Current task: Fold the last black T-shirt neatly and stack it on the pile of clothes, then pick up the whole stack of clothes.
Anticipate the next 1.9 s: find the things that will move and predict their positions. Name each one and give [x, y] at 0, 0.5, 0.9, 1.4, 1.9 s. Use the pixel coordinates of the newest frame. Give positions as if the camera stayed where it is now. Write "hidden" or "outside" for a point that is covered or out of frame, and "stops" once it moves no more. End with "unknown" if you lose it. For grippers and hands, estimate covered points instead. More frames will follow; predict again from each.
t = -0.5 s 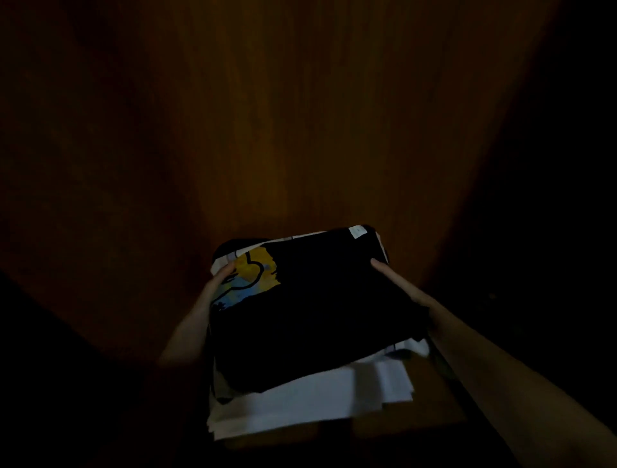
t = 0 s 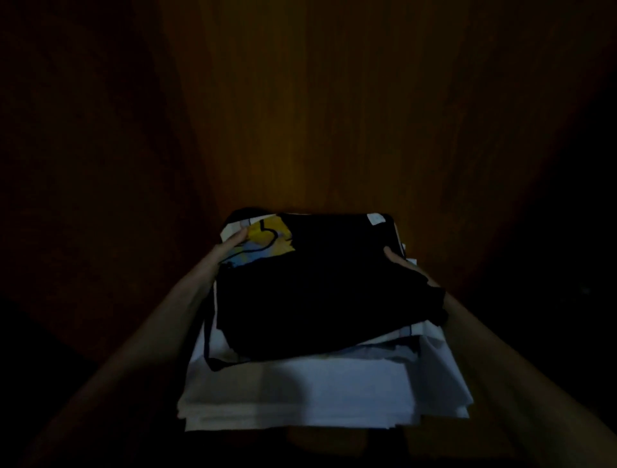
stack of folded clothes topped by a black printed T-shirt: hidden [316, 291] [309, 273] stops

